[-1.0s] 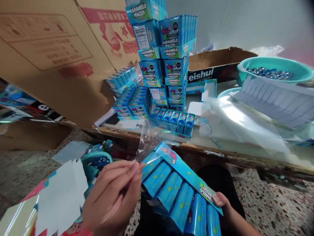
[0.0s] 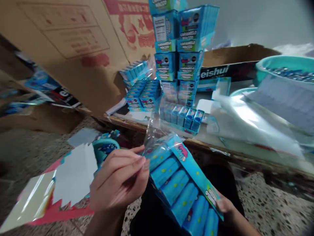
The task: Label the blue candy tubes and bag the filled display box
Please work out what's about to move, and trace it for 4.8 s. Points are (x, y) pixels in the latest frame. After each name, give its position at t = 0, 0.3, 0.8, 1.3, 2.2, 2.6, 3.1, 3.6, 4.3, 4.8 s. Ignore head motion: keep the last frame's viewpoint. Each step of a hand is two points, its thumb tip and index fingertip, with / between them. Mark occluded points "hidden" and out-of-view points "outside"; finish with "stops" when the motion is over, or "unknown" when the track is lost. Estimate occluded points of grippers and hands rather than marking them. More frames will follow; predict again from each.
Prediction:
blue display box filled with candy tubes: hidden (182, 185) (172, 172) (168, 169) (180, 168) (182, 169) (179, 165) (183, 171) (185, 174) (185, 169)
clear plastic bag: (162, 131) (183, 127) (174, 129) (173, 133) (189, 135) (192, 132) (191, 128) (189, 136) (187, 132) (191, 134)
left hand: (146, 160)/(149, 164) (168, 153)/(170, 157) (172, 156)/(176, 156) (180, 176)/(185, 177) (170, 153)/(169, 141) (171, 141)/(165, 135) (176, 142)/(173, 140) (179, 147)/(173, 140) (172, 145)/(164, 133) (169, 151)/(167, 139)

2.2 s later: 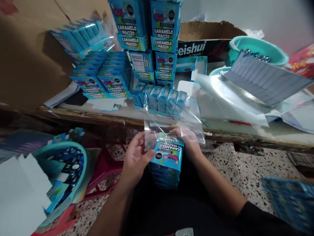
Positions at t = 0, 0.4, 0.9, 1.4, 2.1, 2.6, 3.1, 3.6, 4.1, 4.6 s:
blue display box filled with candy tubes: (167, 161) (169, 161) (165, 157) (171, 163) (174, 166) (172, 160) (169, 158) (173, 157) (172, 156) (174, 149)
clear plastic bag: (173, 121) (176, 117) (174, 113) (173, 123) (171, 119) (176, 120) (174, 123) (178, 125) (176, 130) (178, 130)
left hand: (154, 148)/(150, 132) (152, 132)/(144, 126) (159, 132)/(155, 130) (163, 138)/(154, 130) (154, 137)/(142, 124) (151, 145)/(147, 130) (150, 156)/(155, 151) (152, 161)/(160, 157) (144, 147)/(149, 132) (158, 160)/(161, 128)
right hand: (176, 130)/(170, 134) (176, 128)/(173, 131) (178, 130)/(188, 119) (191, 126)/(190, 127) (187, 135)/(185, 136) (187, 158)/(184, 161) (187, 166)/(179, 170) (192, 168)/(186, 167) (186, 160)/(180, 160) (185, 151)/(187, 138)

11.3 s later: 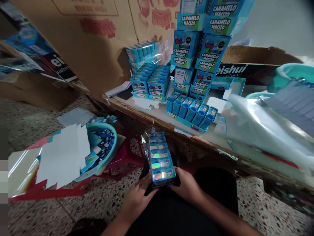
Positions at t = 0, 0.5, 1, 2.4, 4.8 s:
blue display box filled with candy tubes: (160, 159) (161, 162) (155, 164) (166, 167) outside
clear plastic bag: (158, 157) (159, 160) (154, 162) (166, 165) outside
left hand: (153, 190)/(153, 175) (151, 195)/(153, 181) (147, 200)/(149, 191) (139, 182)/(151, 162) unknown
right hand: (171, 186)/(168, 170) (173, 193)/(169, 176) (169, 194)/(168, 186) (179, 213)/(180, 168) outside

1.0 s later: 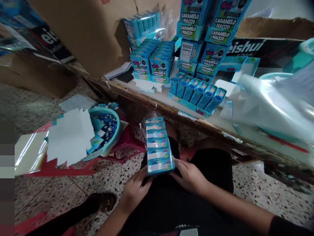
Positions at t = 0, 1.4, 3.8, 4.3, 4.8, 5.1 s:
blue display box filled with candy tubes: (158, 146) (169, 149) outside outside hidden hidden
clear plastic bag: (156, 144) (169, 147) outside outside hidden hidden
left hand: (151, 176)/(153, 169) (143, 159)/(154, 144) unknown
right hand: (171, 173)/(170, 166) (182, 188)/(183, 150) outside unknown

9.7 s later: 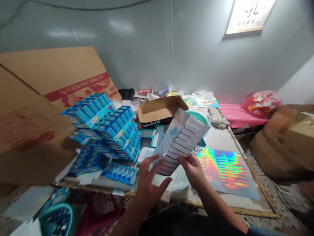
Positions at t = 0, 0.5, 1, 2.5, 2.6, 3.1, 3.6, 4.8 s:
white-backed label sheet: (179, 142) (172, 151) (173, 157) (167, 207) (164, 206) (175, 163) (183, 159) (183, 159)
small holographic label: hidden hidden hidden hidden hidden (109, 198) (114, 193) (121, 187)
left hand: (169, 175)/(165, 159) (151, 170)/(157, 165) (162, 207)/(167, 205) (141, 204)/(144, 198) (137, 205)/(141, 200) (111, 197)/(109, 194) (115, 195)/(113, 175) (122, 188)/(124, 195)
right hand: (179, 157)/(177, 153) (168, 165)/(177, 151) (193, 181)/(191, 184) (162, 203)/(157, 198) (159, 202)/(154, 196) (172, 158)/(173, 154) (112, 195)/(113, 189) (117, 180)/(122, 180)

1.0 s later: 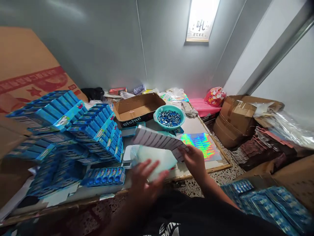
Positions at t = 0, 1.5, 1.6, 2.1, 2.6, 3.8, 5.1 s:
white-backed label sheet: (159, 140) (162, 177) (159, 178) (161, 149) (167, 144) stops
small holographic label: hidden hidden hidden (105, 190) (106, 189) (111, 184) (119, 181)
left hand: (159, 172)/(163, 164) (139, 180)/(143, 171) (137, 182)/(140, 175) (107, 187)/(104, 186) (107, 191)/(100, 174) (113, 185)/(116, 191) (120, 184)/(122, 187)
right hand: (178, 148)/(177, 152) (158, 172)/(153, 171) (155, 172)/(150, 171) (159, 143)/(159, 141) (104, 191)/(103, 187) (105, 178)/(111, 178) (118, 175)/(120, 175)

